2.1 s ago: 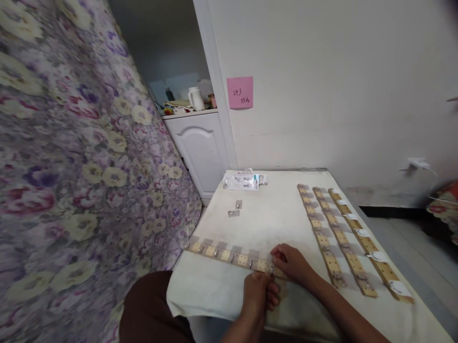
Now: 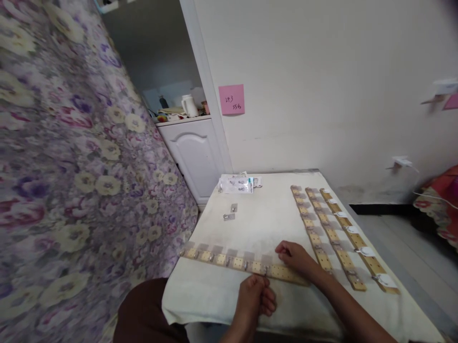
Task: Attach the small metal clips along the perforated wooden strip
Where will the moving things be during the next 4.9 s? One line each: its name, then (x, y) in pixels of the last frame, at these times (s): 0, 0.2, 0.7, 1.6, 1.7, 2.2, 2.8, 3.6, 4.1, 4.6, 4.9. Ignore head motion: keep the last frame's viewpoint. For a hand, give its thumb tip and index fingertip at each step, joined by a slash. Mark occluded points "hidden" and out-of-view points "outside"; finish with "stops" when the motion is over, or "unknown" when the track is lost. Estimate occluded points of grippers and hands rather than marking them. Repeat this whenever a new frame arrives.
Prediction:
small metal clip with clear backing: (229, 216) (229, 216) (229, 216) (239, 227) (251, 236) (279, 260) (283, 274) stops
left hand: (268, 279)/(269, 286) (266, 279)/(266, 287) (218, 220)/(221, 217) (234, 229)/(235, 232) (244, 238)/(246, 242) (275, 270)/(276, 270) (282, 283)/(284, 289) (286, 275)/(289, 286) stops
right hand: (283, 256)/(278, 255) (283, 259)/(277, 258) (282, 260)/(276, 258) (276, 250)/(273, 248) (273, 248)/(271, 243) (283, 250)/(287, 254) (287, 262)/(285, 265) (290, 260)/(287, 263) (290, 265)/(287, 263) (289, 267)/(288, 264) (288, 269)/(288, 264)

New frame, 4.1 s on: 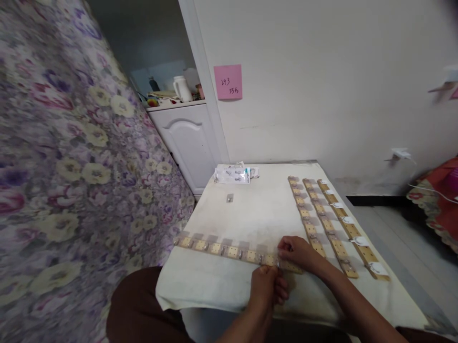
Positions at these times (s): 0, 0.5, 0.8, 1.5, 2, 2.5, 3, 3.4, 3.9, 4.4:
small metal clip with clear backing: (230, 197) (230, 197) (230, 197) (230, 197) (230, 197) (230, 197) (230, 197) (230, 194) (271, 217) (294, 247)
left hand: (278, 266)/(281, 274) (276, 267)/(282, 274) (278, 267)/(282, 275) (279, 270)/(283, 276) (284, 279)/(286, 289) (241, 235)/(241, 241) (227, 199)/(227, 200) (228, 197)/(228, 199) (268, 225)/(267, 229) (292, 258)/(293, 262)
right hand: (283, 254)/(281, 253) (283, 256)/(282, 253) (282, 258)/(281, 253) (282, 260)/(282, 252) (282, 262)/(280, 253) (285, 243)/(284, 240) (301, 225)/(299, 224) (303, 222)/(302, 223) (298, 226)/(294, 227) (296, 238)/(298, 241)

